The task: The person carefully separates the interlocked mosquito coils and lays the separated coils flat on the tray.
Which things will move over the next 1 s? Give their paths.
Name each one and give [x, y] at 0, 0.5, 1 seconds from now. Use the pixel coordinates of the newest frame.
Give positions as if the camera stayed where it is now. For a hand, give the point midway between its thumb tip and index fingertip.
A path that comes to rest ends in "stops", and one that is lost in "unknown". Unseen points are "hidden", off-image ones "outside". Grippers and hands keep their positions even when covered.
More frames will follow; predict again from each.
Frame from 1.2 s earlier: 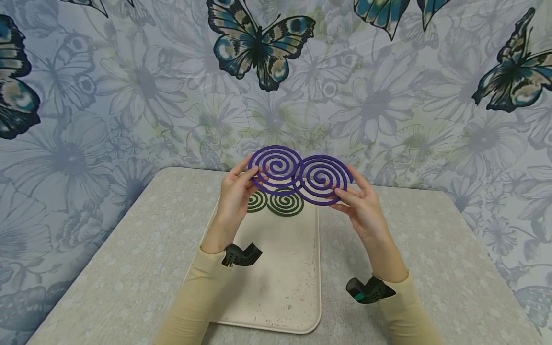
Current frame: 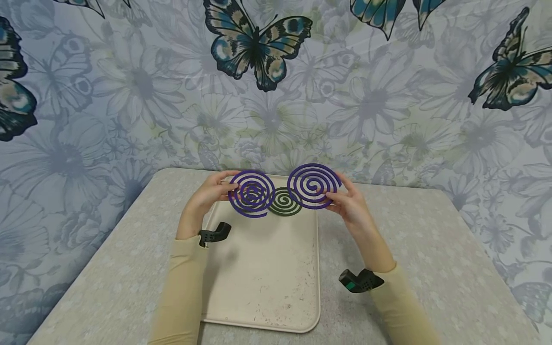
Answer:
purple mosquito coil: [252, 193] [242, 222] [238, 238]
purple mosquito coil: [313, 185] [300, 202] [290, 221]
left hand: [233, 179] [229, 205] [226, 217]
right hand: [323, 182] [307, 195] [295, 209]

